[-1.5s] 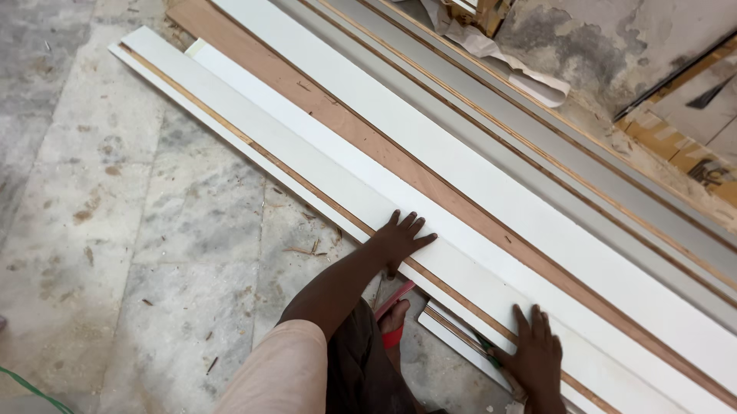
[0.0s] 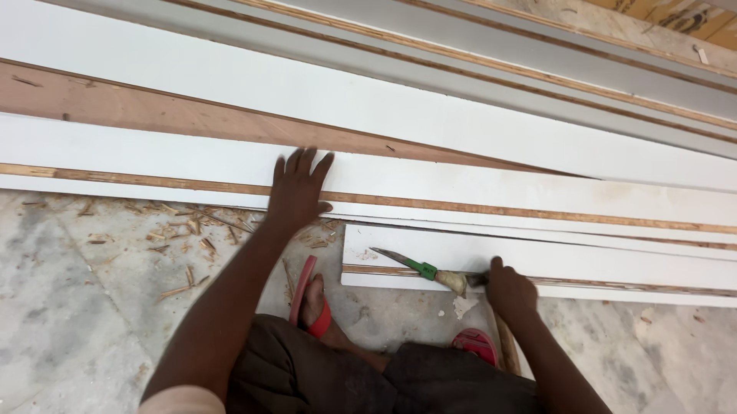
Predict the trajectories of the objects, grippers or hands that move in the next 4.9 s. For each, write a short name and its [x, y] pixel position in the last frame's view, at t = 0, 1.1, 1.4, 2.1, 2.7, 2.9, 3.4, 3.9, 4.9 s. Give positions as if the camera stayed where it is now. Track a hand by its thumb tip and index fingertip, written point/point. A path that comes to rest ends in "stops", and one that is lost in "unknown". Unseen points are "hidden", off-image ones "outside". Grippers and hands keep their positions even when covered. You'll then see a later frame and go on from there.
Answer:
stack of long white grooved boards: [426, 193] [397, 193] [394, 192] [395, 192] [397, 192] [391, 194] [388, 198] [356, 190] [408, 198]
left hand: [329, 208]/[329, 155] [296, 196]/[286, 214] [302, 199]/[288, 218] [304, 200]/[286, 215] [306, 195]/[285, 216] [306, 196]/[286, 214] [290, 193]/[295, 201] [294, 189]/[276, 197] [316, 237]/[297, 205]
right hand: [492, 281]/[498, 270] [415, 203]/[420, 172] [402, 117]/[403, 85] [396, 114]/[394, 87] [390, 127]/[386, 97] [368, 145]/[360, 106] [347, 230]/[342, 187] [368, 217]/[352, 185] [575, 235]/[569, 219]

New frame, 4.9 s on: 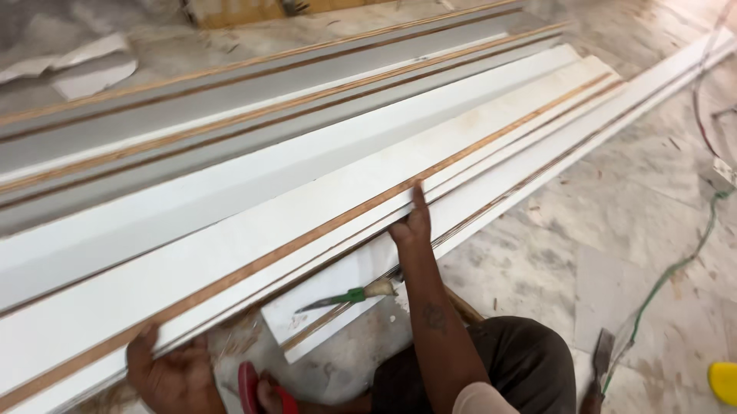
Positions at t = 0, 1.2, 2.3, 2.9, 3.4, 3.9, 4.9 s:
stack of long white grooved boards: [276, 241] [280, 231] [178, 261] [204, 201] stops
left hand: [181, 345]/[148, 327] [273, 326]/[258, 310] [42, 302]/[55, 291] [109, 369]/outside outside [169, 389]/outside [194, 355]/[136, 341]
right hand: [411, 194]/[404, 183] [378, 188]/[371, 183] [336, 181]/[330, 185] [334, 292]/[320, 260] [201, 407]/[149, 405] [206, 319]/[146, 305] [216, 365]/[171, 348]

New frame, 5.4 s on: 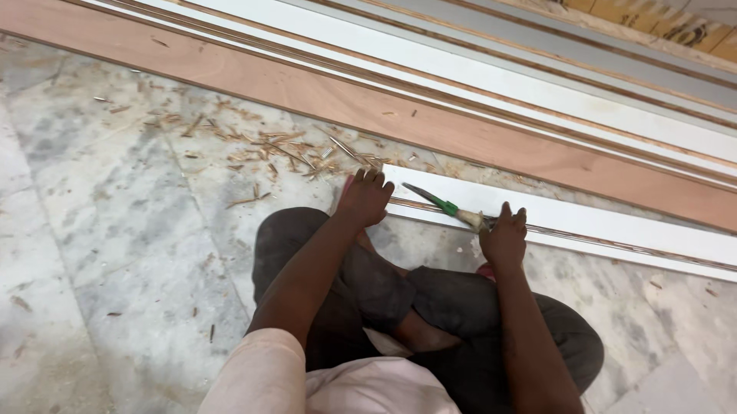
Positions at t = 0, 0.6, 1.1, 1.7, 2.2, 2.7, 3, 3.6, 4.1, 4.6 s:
green chisel with wooden handle: [449, 208] [451, 205] [445, 210] [450, 201] [443, 198] [441, 206] [427, 194] [426, 182] [435, 193] [423, 153]
long white board with scored groove: [633, 239] [633, 239] [633, 239] [633, 239] [633, 239] [633, 239] [601, 214] [609, 222] [639, 237] [639, 237]
left hand: [381, 209]/[385, 190] [400, 193]/[381, 186] [390, 188]/[373, 166] [398, 219]/[399, 203] [405, 225]/[411, 210] [401, 203]/[404, 197] [388, 190]/[390, 183] [379, 182]/[383, 176] [428, 191]/[441, 179] [430, 171]/[431, 157]
right hand: [482, 228]/[503, 200] [474, 231]/[474, 209] [462, 232]/[468, 219] [460, 222]/[468, 214] [454, 215]/[464, 207] [450, 230]/[459, 211] [436, 221]/[440, 202] [432, 210]/[438, 195] [438, 211]/[439, 210] [496, 274]/[511, 264]

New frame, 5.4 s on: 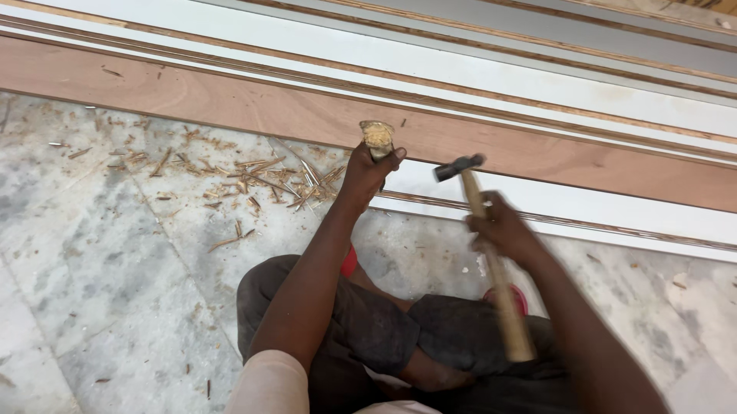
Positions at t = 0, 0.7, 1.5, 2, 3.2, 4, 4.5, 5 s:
green chisel with wooden handle: [377, 152] [387, 162] [388, 181] [369, 174] [394, 177] [406, 178] [410, 178] [407, 168]
ball-peen hammer with wooden handle: [488, 247] [437, 263] [458, 297] outside [428, 262] [430, 263] stops
left hand: [403, 152]/[395, 154] [408, 170]/[401, 164] [400, 195]/[392, 182] [396, 184]/[397, 176] [414, 182]/[408, 177] [428, 187]/[420, 178] [434, 188]/[425, 181] [432, 174]/[425, 167]
right hand: [468, 219]/[477, 206] [433, 247]/[430, 242] [441, 291]/[438, 289] [522, 372]/[514, 342] [416, 297]/[425, 289] [418, 300]/[426, 294] stops

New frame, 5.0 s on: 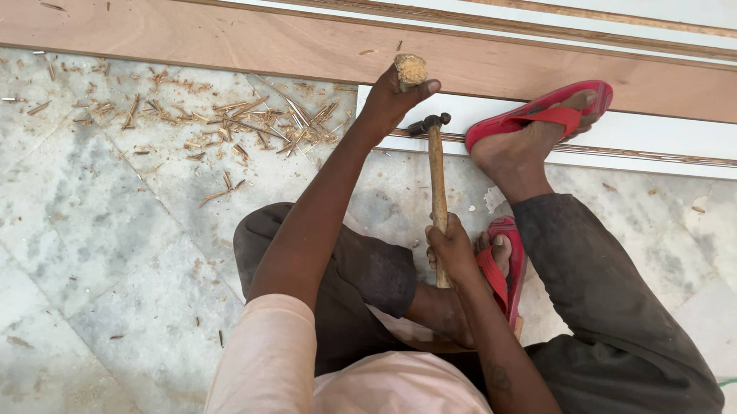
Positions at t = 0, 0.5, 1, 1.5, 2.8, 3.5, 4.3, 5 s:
green chisel with wooden handle: [407, 80] [391, 69] [405, 85] [394, 87] [393, 92] [390, 86] [401, 95] [415, 121]
ball-peen hammer with wooden handle: [439, 193] [440, 193] [502, 126] [498, 122] [483, 145] [480, 148] [477, 158] [537, 182]
left hand: [436, 85]/[428, 78] [421, 67]/[411, 65] [429, 99]/[422, 81] [418, 100]/[408, 85] [415, 104]/[408, 92] [414, 99]/[404, 92] [420, 112]/[414, 97] [444, 125]/[442, 108]
right hand: [427, 228]/[431, 219] [429, 227]/[432, 217] [469, 208]/[490, 187] [462, 214]/[475, 198] [460, 224]/[473, 199] [460, 231]/[468, 207] [459, 225]/[477, 198] [491, 230]/[497, 224]

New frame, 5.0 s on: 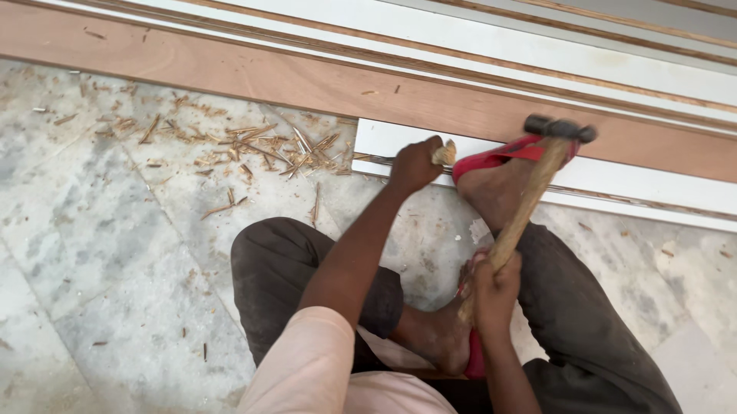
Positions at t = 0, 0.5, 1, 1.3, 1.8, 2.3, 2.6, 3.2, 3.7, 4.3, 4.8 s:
green chisel with wooden handle: [412, 160] [404, 164] [404, 162] [417, 164] [418, 157] [425, 130] [424, 139] [431, 143] [431, 166] [423, 161] [419, 165]
ball-peen hammer with wooden handle: [521, 216] [471, 225] [531, 214] [523, 216] [539, 213] [516, 211] [498, 202] [483, 210] [491, 235] [520, 228] [478, 242]
left hand: [438, 165]/[436, 151] [428, 174]/[429, 160] [431, 171]/[433, 154] [447, 171]/[444, 155] [452, 164]/[444, 141] [445, 145]/[442, 126] [441, 155]/[439, 138] [444, 159]/[446, 135] [458, 176]/[456, 161] [452, 172]/[449, 158] [444, 170]/[442, 161]
right hand: [480, 258]/[486, 253] [448, 268]/[449, 260] [490, 257]/[495, 244] [485, 259]/[489, 248] [498, 265]/[505, 247] [480, 267]/[483, 255] [466, 259]/[475, 247] [460, 259]/[466, 247] [468, 268]/[472, 261] [486, 264]/[490, 256] [459, 276]/[458, 265]

